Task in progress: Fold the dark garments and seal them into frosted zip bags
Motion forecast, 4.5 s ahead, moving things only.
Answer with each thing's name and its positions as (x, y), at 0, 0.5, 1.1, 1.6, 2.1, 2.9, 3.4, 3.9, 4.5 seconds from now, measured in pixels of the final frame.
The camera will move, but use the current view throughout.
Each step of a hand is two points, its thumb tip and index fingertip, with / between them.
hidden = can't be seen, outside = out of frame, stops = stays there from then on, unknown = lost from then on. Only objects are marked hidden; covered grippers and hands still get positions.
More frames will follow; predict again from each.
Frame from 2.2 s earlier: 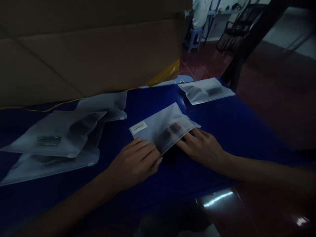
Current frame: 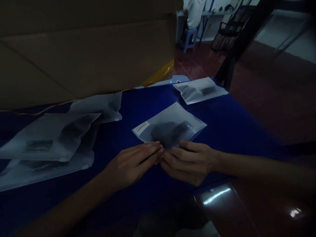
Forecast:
frosted zip bag: (169, 127) (169, 127) (156, 122) (152, 134) (155, 136) (154, 138) (161, 131) (186, 126) (231, 112)
dark folded garment: (167, 134) (165, 131) (154, 125) (154, 135) (157, 139) (156, 140) (160, 137) (187, 127) hidden
left hand: (154, 159)/(168, 152) (148, 155)/(160, 150) (140, 145)/(146, 143) (138, 153)/(135, 152) (155, 161)/(157, 129) (156, 162)/(156, 129) (156, 161)/(160, 129) (155, 157)/(157, 127) (155, 158)/(158, 129)
right hand: (170, 169)/(161, 162) (172, 157)/(170, 155) (191, 116)/(189, 120) (189, 141)/(190, 144) (172, 157)/(161, 130) (168, 159)/(157, 130) (167, 156)/(156, 136) (170, 143)/(170, 119) (193, 124)/(195, 121)

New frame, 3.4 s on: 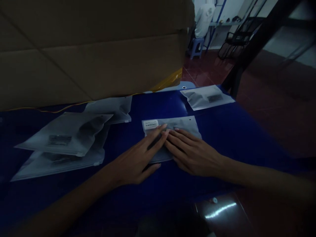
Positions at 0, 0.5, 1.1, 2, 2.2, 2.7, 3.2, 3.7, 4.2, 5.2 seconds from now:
frosted zip bag: (171, 134) (193, 131) (238, 120) stops
dark folded garment: (167, 140) (193, 132) hidden hidden hidden hidden hidden hidden hidden hidden
frosted zip bag: (66, 134) (66, 134) (66, 134) (66, 134) (66, 134) (66, 134) (66, 134) (100, 127) (135, 132) (151, 126)
right hand: (173, 159)/(163, 139) (176, 146)/(177, 123) (199, 129)/(201, 126) unknown

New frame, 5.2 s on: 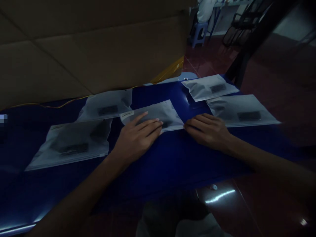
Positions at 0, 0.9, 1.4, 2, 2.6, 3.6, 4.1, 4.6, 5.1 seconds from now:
frosted zip bag: (152, 117) (162, 113) (160, 109) (165, 110) (169, 114) (161, 98) stops
black garment: hidden hidden (163, 121) (166, 123) (165, 148) (165, 131) (172, 135) (169, 138) (168, 130)
left hand: (160, 131)/(165, 129) (156, 130)/(155, 123) (155, 124)/(160, 119) (157, 125)/(164, 116) (159, 129)/(161, 119) (154, 124)/(156, 103) (158, 138)/(162, 106) (161, 138)/(163, 109) (138, 134)/(153, 109)
right hand: (187, 127)/(186, 130) (188, 127)/(183, 123) (165, 123)/(159, 112) (174, 119)/(167, 117) (174, 156)/(171, 151) (175, 131)/(172, 128) (184, 113)/(179, 105) (173, 136)/(168, 124) (198, 113)/(187, 97)

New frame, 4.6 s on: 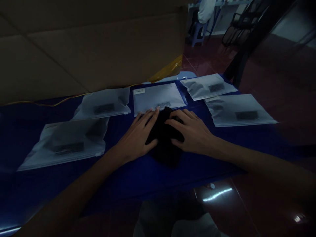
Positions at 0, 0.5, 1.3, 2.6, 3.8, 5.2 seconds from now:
black garment: (166, 137) (166, 129) (167, 123) (166, 123) (168, 146) (167, 140)
left hand: (159, 138)/(160, 108) (135, 133)/(150, 108) (146, 127)/(147, 110) (144, 122)/(141, 124) (150, 169)/(166, 165) (166, 161)/(169, 126)
right hand: (170, 136)/(165, 123) (195, 113)/(184, 97) (193, 113)/(185, 100) (186, 109)/(189, 109) (227, 177)/(207, 170) (175, 138)/(167, 117)

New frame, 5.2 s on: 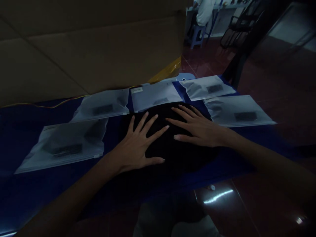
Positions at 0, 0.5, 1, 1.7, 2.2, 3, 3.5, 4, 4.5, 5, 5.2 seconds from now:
black garment: (167, 142) (165, 144) (165, 144) (165, 144) (166, 142) (161, 140) (160, 138) (158, 133) (159, 129) stops
left hand: (165, 162)/(168, 127) (155, 165)/(163, 131) (154, 165)/(162, 132) unknown
right hand: (175, 139)/(166, 118) (176, 135)/(169, 116) (175, 143)/(166, 120) (177, 140)/(166, 120) (187, 161)/(175, 142) (198, 151)/(178, 152) (199, 147)/(186, 150) (189, 113)/(183, 107) (196, 114)/(183, 107) (175, 136)/(165, 119) (176, 137)/(166, 119)

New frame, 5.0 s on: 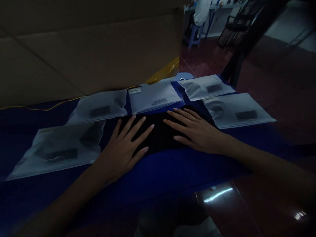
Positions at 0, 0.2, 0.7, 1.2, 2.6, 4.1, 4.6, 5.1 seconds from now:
black garment: (159, 132) (159, 132) (159, 132) (159, 132) (162, 131) (156, 139) (161, 140) (163, 134)
left hand: (147, 146)/(154, 126) (146, 148)/(152, 126) (146, 148)/(150, 126) (146, 148)/(150, 126) (141, 144)/(147, 124) (148, 138)/(153, 120) (154, 156)/(161, 130) (155, 162)/(163, 135)
right hand: (174, 138)/(164, 121) (175, 139)/(165, 121) (178, 132)/(169, 115) (181, 124)/(172, 112) (187, 121)/(183, 104) (172, 145)/(156, 134) (173, 150)/(157, 131) (178, 128)/(168, 113)

